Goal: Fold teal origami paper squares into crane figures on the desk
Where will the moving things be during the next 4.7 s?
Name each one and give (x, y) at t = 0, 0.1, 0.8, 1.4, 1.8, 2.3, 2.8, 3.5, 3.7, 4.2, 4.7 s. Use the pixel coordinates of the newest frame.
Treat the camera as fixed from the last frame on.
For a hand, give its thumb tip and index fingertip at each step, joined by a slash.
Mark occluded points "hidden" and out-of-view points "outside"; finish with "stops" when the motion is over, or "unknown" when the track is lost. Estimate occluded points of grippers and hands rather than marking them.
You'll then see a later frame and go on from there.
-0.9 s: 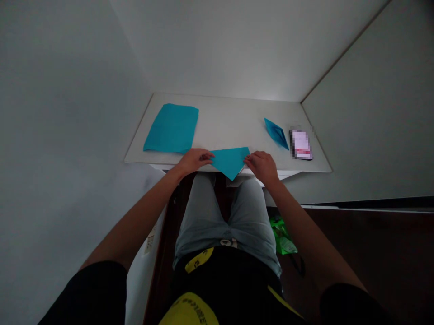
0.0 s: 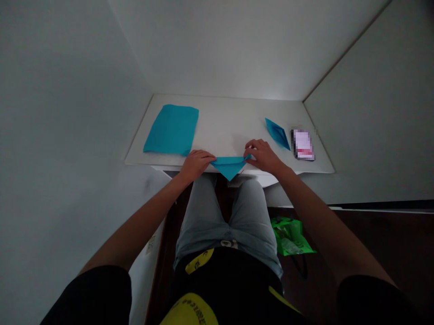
teal folded paper boat: (229, 166) (230, 166) (229, 167) (228, 150) (227, 152) (228, 158) (229, 156) (232, 151) (231, 154) stops
left hand: (211, 162)/(217, 159) (209, 168)/(219, 162) (213, 168)/(218, 163) (212, 152)/(209, 149) (212, 162)/(214, 158) (214, 166)/(213, 164) (213, 163)/(213, 163) (224, 156)/(224, 148) (224, 150)/(222, 141) (215, 155)/(219, 150) (230, 156)/(229, 149)
right hand: (245, 159)/(244, 157) (250, 160)/(247, 159) (237, 175)/(237, 158) (246, 153)/(247, 155) (242, 164)/(241, 158) (245, 166)/(245, 164) (245, 160)/(247, 157) (238, 155)/(239, 145) (238, 156)/(236, 148) (244, 157)/(237, 152) (238, 157)/(236, 153)

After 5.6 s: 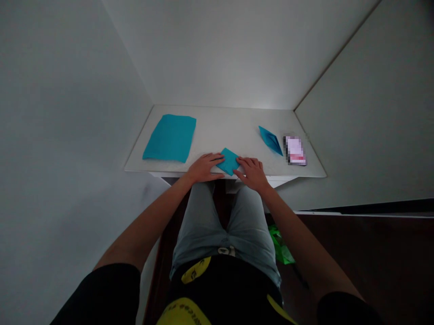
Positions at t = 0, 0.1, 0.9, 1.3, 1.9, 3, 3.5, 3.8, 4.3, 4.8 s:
teal folded paper boat: (229, 162) (228, 162) (226, 166) (228, 168) (231, 155) (232, 168) (233, 164) (225, 151) stops
left hand: (224, 177)/(227, 160) (221, 174)/(224, 161) (220, 162)/(226, 156) (222, 178)/(223, 160) (221, 156)/(216, 160) (225, 175)/(226, 163) (231, 163)/(229, 165) (225, 149)/(219, 151) (220, 148)/(218, 156) (221, 148)/(219, 155)
right hand: (233, 171)/(234, 160) (232, 174)/(235, 161) (232, 165)/(225, 156) (240, 175)/(233, 162) (241, 157)/(241, 158) (237, 176)/(238, 161) (235, 180)/(240, 159) (237, 156)/(233, 153) (230, 158)/(227, 156) (230, 157)/(228, 156)

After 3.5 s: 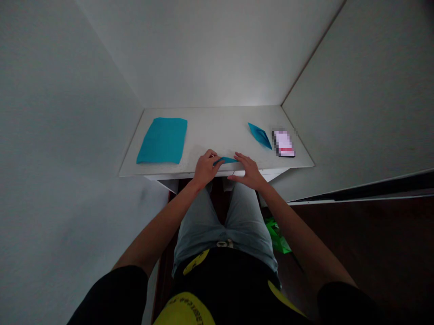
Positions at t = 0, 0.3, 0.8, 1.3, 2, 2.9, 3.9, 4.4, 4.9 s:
teal folded paper boat: (226, 161) (217, 149) (217, 152) (218, 152) (220, 154) (219, 154) (220, 153) (217, 150) (219, 157)
left hand: (223, 160)/(222, 162) (217, 148)/(211, 150) (211, 147)/(210, 154) (212, 147)/(211, 153) (214, 150)/(214, 155) (214, 151)/(215, 146) (217, 145)/(217, 150) (196, 145)/(196, 149) (223, 170)/(221, 156)
right hand: (228, 176)/(232, 156) (229, 153)/(225, 151) (222, 156)/(220, 154) (222, 155)/(220, 154) (223, 156)/(223, 155) (222, 153)/(221, 149) (223, 146)/(224, 151) (234, 144)/(236, 147) (230, 153)/(233, 147)

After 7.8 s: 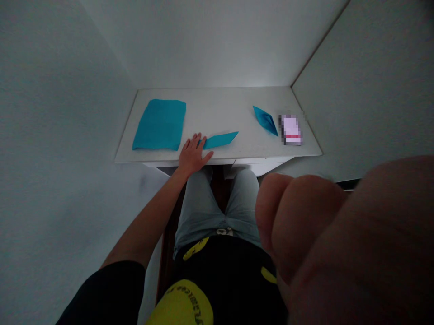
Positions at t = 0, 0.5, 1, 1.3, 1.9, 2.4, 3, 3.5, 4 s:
teal folded paper boat: (217, 141) (217, 141) (218, 144) (224, 144) (269, 125) (277, 114) stops
large teal paper sheet: (161, 125) (161, 125) (161, 125) (161, 125) (161, 125) (161, 125) (204, 140) (234, 113) (222, 140)
left hand: (211, 152)/(204, 138) (211, 152)/(205, 137) (216, 153)/(208, 135) (224, 150)/(225, 142) (228, 144)/(221, 127) (196, 143)/(179, 127) (203, 167)/(214, 160) (192, 114)/(153, 80) (204, 138)/(202, 136)

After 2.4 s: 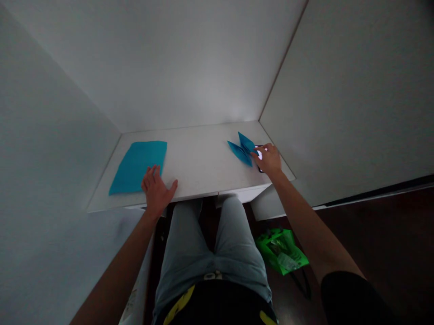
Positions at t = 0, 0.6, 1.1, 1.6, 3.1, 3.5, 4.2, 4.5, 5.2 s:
large teal paper sheet: (139, 166) (182, 178) (204, 154) (200, 174) (198, 171) (200, 178) stops
left hand: (177, 179)/(160, 165) (185, 203)/(195, 194) (162, 163)/(125, 139) (185, 173)/(183, 170) (180, 169)/(179, 169) (177, 172)/(183, 171) (208, 179)/(204, 164) (201, 178)/(196, 163) (203, 176)/(205, 166)
right hand: (254, 152)/(255, 149) (215, 197)/(208, 182) (218, 157)/(216, 151) (214, 170)/(215, 167) (219, 167)/(220, 166) (223, 165)/(220, 165) (201, 168)/(199, 160) (198, 176)/(200, 163) (211, 184)/(214, 168)

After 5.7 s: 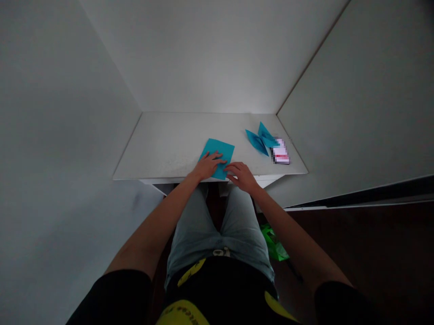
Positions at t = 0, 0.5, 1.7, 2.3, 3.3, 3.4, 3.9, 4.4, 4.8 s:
large teal paper sheet: (217, 157) (218, 158) (219, 157) (221, 159) (222, 158) (221, 157) (221, 167) stops
left hand: (217, 164)/(227, 162) (218, 159)/(221, 161) (214, 162)/(213, 157) (216, 167)/(218, 159) (216, 166)/(220, 160) (214, 165)/(220, 159) (214, 166)/(223, 164) (219, 177)/(220, 168) (215, 178)/(219, 167)
right hand: (226, 175)/(222, 172) (224, 170)/(220, 167) (219, 186)/(217, 170) (229, 164)/(226, 160) (230, 161)/(229, 156) (229, 167)/(227, 160) (226, 172)/(223, 161) (225, 172)/(226, 164) (229, 175)/(229, 165)

